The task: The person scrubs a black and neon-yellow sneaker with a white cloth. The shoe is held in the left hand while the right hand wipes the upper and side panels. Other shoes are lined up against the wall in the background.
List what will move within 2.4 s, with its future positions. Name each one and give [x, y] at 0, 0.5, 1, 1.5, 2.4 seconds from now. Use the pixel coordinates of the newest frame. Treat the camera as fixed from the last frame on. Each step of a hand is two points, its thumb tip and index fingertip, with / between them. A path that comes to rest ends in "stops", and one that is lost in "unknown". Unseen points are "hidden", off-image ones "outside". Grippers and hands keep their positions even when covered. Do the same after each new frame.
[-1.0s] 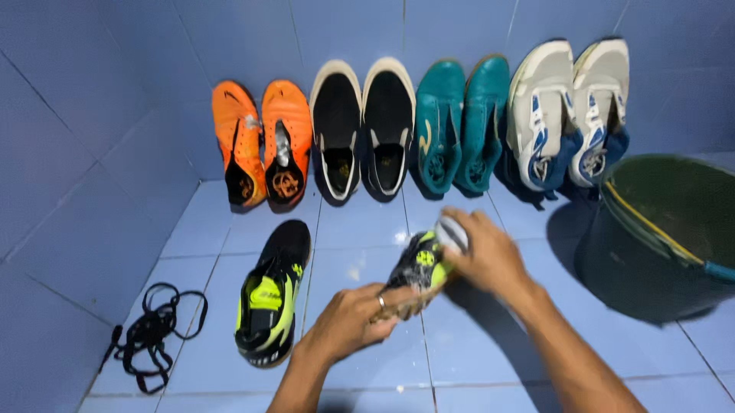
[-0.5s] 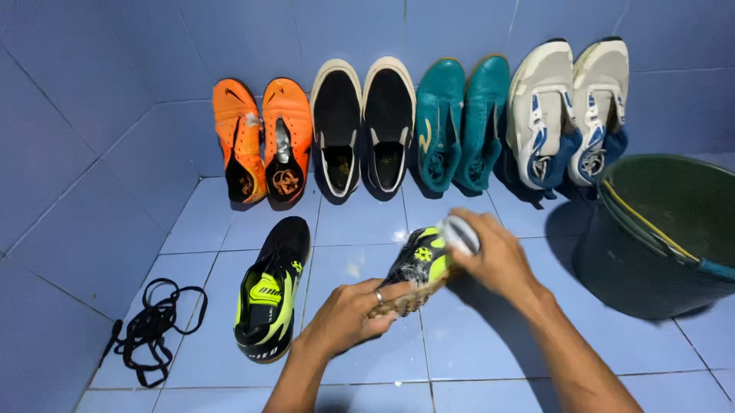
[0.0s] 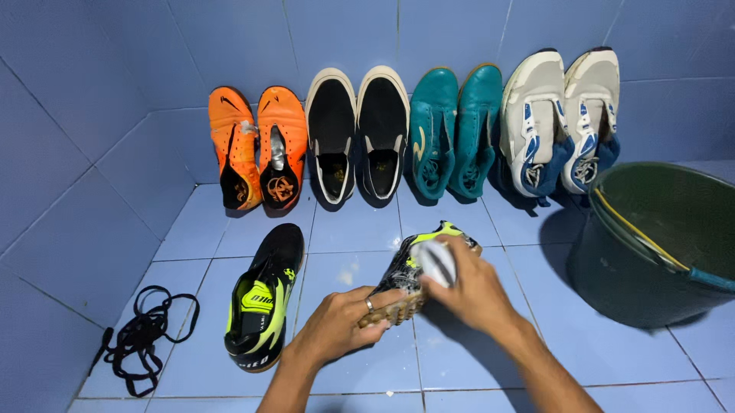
black and neon-yellow sneaker: [418, 267] [414, 278] [438, 269] [433, 275] [428, 290]
white scrub brush: [436, 263] [452, 247] [422, 287] [432, 292] [429, 320]
left hand: [382, 323]/[402, 293] [383, 331]/[403, 297] [369, 325]/[405, 298] [385, 336]/[404, 306] [386, 337]/[382, 327]
right hand: [423, 281]/[435, 244] [447, 260]/[451, 217] [417, 304]/[409, 260] [426, 304]/[423, 260] [429, 340]/[421, 296]

